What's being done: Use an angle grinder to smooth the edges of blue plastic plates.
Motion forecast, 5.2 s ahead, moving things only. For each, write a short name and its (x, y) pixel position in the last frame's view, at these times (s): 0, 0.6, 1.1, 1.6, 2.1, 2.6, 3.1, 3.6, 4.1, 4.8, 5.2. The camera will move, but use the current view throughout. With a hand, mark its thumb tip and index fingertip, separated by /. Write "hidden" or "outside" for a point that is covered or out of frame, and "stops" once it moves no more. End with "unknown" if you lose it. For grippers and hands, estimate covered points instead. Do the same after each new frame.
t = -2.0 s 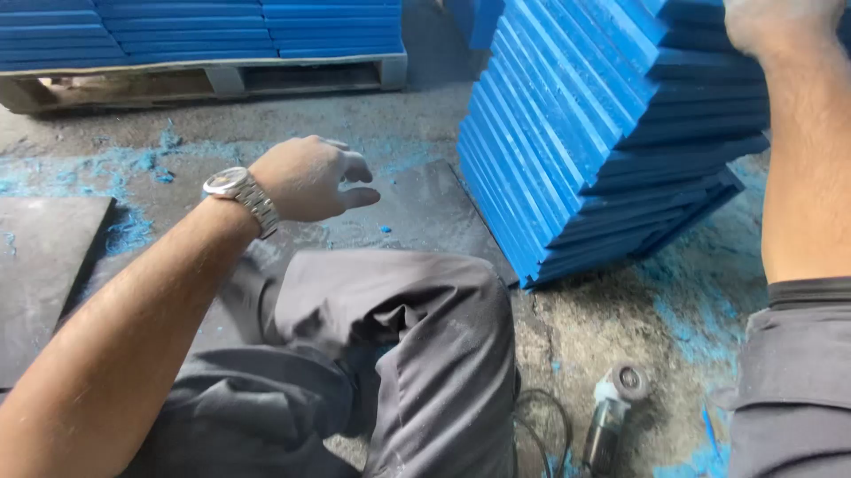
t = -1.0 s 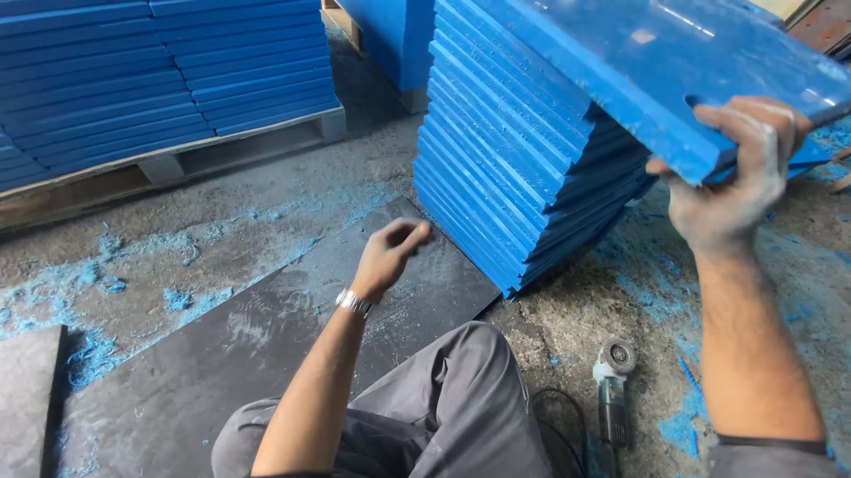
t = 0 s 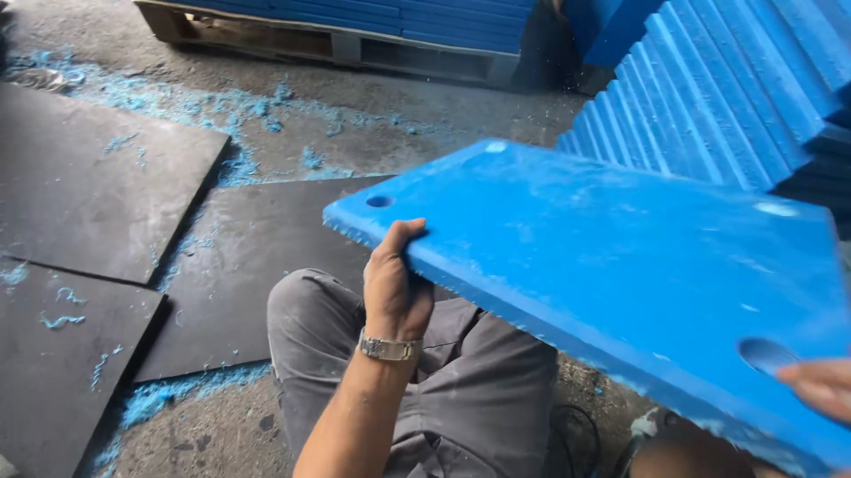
blue plastic plate: (605, 266) (421, 224) (469, 220) (462, 214) (440, 219) (435, 218) (456, 211) (371, 209) (451, 209) (448, 217) (448, 220)
angle grinder: (645, 432) (645, 432) (645, 432) outside outside (630, 378) (549, 187) (491, 150) (495, 157) (613, 279) (608, 274)
left hand: (419, 219)/(420, 220) (356, 221)/(352, 225) (484, 229)/(468, 194) (463, 227)/(433, 204) (460, 226)/(438, 200) (458, 228)/(434, 200) (457, 221)/(448, 195) (467, 233)/(456, 195) (469, 243)/(451, 196) (456, 230)/(439, 210) (457, 234)/(438, 212)
right hand: (796, 389)/(768, 358) (573, 214)/(556, 224) (610, 233)/(582, 226) (638, 465)/outside (634, 466)/outside (640, 385)/(605, 370) (536, 203)/(531, 198) (484, 154)/(476, 157) (484, 174)/(480, 170) (598, 297)/(605, 280) (593, 291)/(600, 276)

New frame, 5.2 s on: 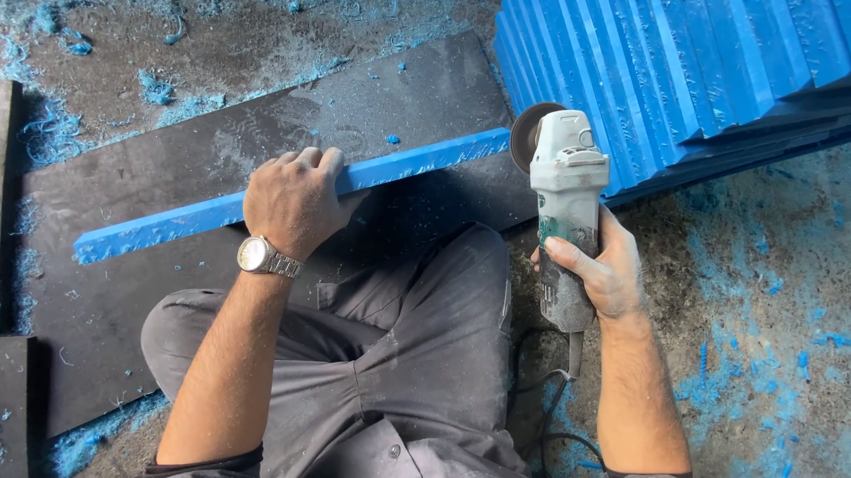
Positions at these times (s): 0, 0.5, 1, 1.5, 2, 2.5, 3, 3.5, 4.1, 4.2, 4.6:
blue plastic plate: (348, 178) (346, 176) (347, 175) (350, 177) (297, 188) (301, 179) (283, 180) (245, 192) (296, 186) (322, 176) (294, 187)
angle grinder: (566, 216) (537, 218) (511, 217) (490, 228) (472, 233) (467, 219) (434, 222) (298, 259) (226, 280) (262, 266) (182, 291)
left hand: (366, 194)/(330, 171) (362, 190)/(330, 170) (360, 192)/(331, 167) (360, 190)/(329, 167) (299, 215)/(248, 192) (207, 227)/(136, 219) (183, 221)/(100, 204) (180, 224)/(109, 211) (177, 223)/(104, 212) (178, 224)/(101, 212) (179, 221)/(108, 210)
right hand: (550, 240)/(557, 209) (524, 249)/(534, 206) (499, 251)/(514, 202) (477, 261)/(494, 209) (453, 263)/(469, 216) (442, 250)/(456, 210) (404, 259)/(422, 216) (289, 303)/(301, 242) (223, 325)/(225, 253) (248, 313)/(263, 252) (177, 341)/(183, 266)

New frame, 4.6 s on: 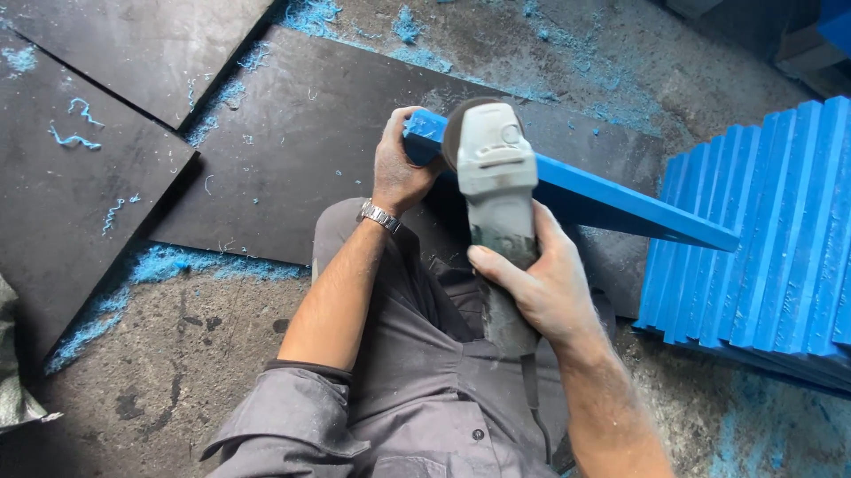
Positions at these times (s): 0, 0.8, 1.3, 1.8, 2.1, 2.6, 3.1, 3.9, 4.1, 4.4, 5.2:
blue plastic plate: (569, 193) (574, 193) (574, 192) (572, 195) (566, 199) (541, 212) (576, 201) (581, 228) (603, 234) (563, 200) (593, 236)
angle grinder: (500, 219) (497, 211) (497, 227) (468, 233) (525, 262) (766, 373) (732, 386) (768, 397) (767, 429) (719, 429) (735, 365)
left hand: (454, 154)/(423, 113) (455, 158)/(426, 113) (457, 157)/(427, 113) (452, 161)/(426, 119) (447, 163)/(428, 127) (450, 187)/(427, 141) (583, 223)/(563, 183) (592, 245)/(571, 215) (608, 256)/(612, 225) (673, 257)/(685, 230) (602, 254)/(589, 223)
right hand: (478, 253)/(502, 200) (470, 246)/(493, 190) (473, 261)/(494, 206) (458, 259)/(461, 215) (520, 281)/(515, 245) (773, 381)/(747, 360) (724, 413)/(713, 376) (759, 417)/(743, 384) (761, 444)/(747, 412) (718, 454)/(707, 413) (726, 390)/(718, 352)

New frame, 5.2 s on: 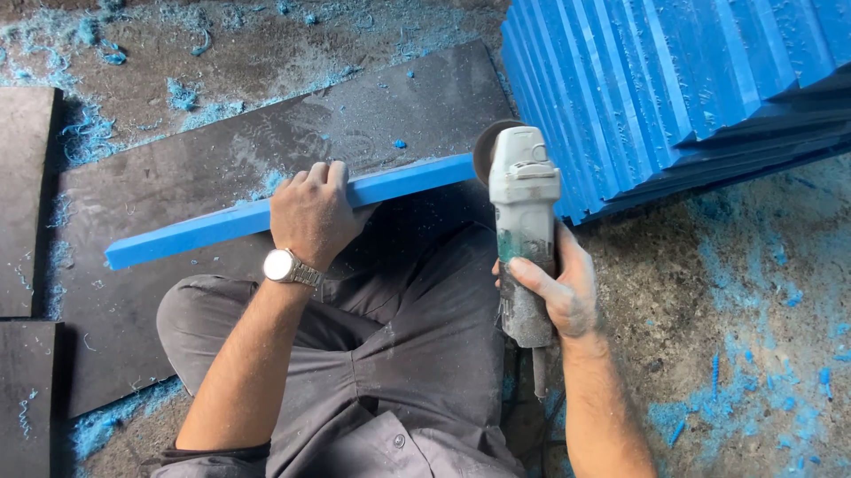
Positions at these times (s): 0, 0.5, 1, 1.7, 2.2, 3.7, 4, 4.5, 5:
blue plastic plate: (352, 193) (350, 193) (303, 174) (382, 125) (317, 164) (306, 134) (324, 126) (310, 149) (316, 181)
angle grinder: (524, 230) (561, 238) (598, 310) (622, 304) (561, 270) (551, 303) (551, 283) (522, 262) (499, 258)
left hand: (377, 201)/(337, 184) (377, 201)/(339, 181) (473, 127)/(473, 99) (266, 118)/(233, 74) (221, 189)/(165, 159) (224, 159)/(136, 149) (234, 137)/(149, 119) (236, 186)/(160, 169) (255, 224)/(173, 203)
right hand: (515, 264)/(516, 224) (547, 269)/(545, 231) (598, 325)/(587, 301) (618, 332)/(607, 290) (542, 313)/(551, 258) (531, 344)/(546, 286) (533, 321)/(542, 271) (508, 307)/(517, 252) (480, 302)/(494, 246)

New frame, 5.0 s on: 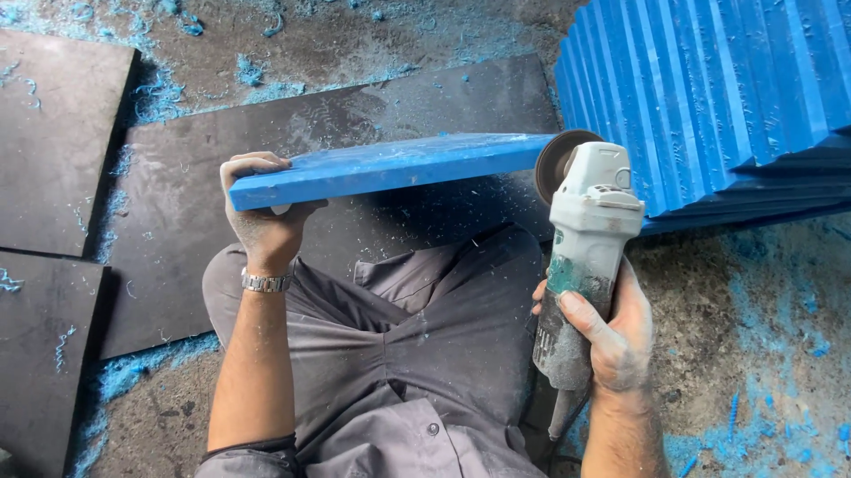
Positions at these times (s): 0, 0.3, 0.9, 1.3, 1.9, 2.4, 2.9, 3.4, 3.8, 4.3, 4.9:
blue plastic plate: (399, 165) (394, 166) (405, 164) (405, 166) (401, 162) (416, 163) (436, 162) (371, 170) (427, 166) (409, 168) (414, 161)
angle grinder: (582, 259) (464, 279) (583, 262) (497, 275) (582, 255) (325, 251) (406, 263) (434, 269) (291, 321) (483, 286) (429, 296)
left hand: (333, 198)/(269, 166) (333, 199)/(270, 168) (337, 197)/(272, 167) (338, 194)/(275, 170) (335, 190)/(274, 159) (315, 185)/(267, 157) (329, 189)/(275, 160) (323, 190)/(275, 163) (316, 187)/(288, 164) (324, 195)/(283, 170) (331, 194)/(274, 165)
right hand: (563, 297)/(572, 248) (453, 328)/(466, 265) (563, 288)/(564, 254) (497, 315)/(504, 256) (563, 292)/(572, 245) (335, 318)/(350, 225) (393, 311)/(406, 244) (409, 323)/(423, 261) (284, 380)/(304, 290) (467, 317)/(470, 275) (429, 347)/(442, 270)

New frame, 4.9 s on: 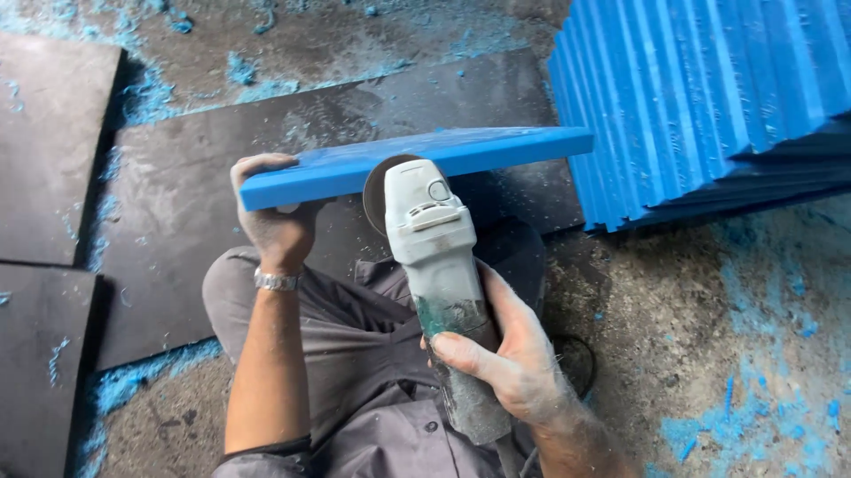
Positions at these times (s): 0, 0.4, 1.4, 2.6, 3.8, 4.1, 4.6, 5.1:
blue plastic plate: (419, 153) (420, 159) (468, 94) (373, 157) (383, 165) (404, 163) (371, 173) (373, 167)
angle grinder: (443, 285) (683, 266) (668, 317) (439, 263) (467, 245) (378, 260) (631, 243) (629, 306)
left hand: (336, 190)/(279, 162) (345, 178)/(260, 163) (491, 40)/outside (265, 188)/(226, 163) (272, 192)/(231, 170) (271, 198)/(227, 172) (274, 199)/(234, 175) (499, 154)/(501, 122)
right hand: (446, 336)/(454, 259) (682, 284)/(666, 256) (670, 335)/(656, 309) (429, 303)/(433, 254) (448, 264)/(460, 233) (371, 290)/(384, 239) (631, 252)/(621, 235) (632, 316)/(616, 300)

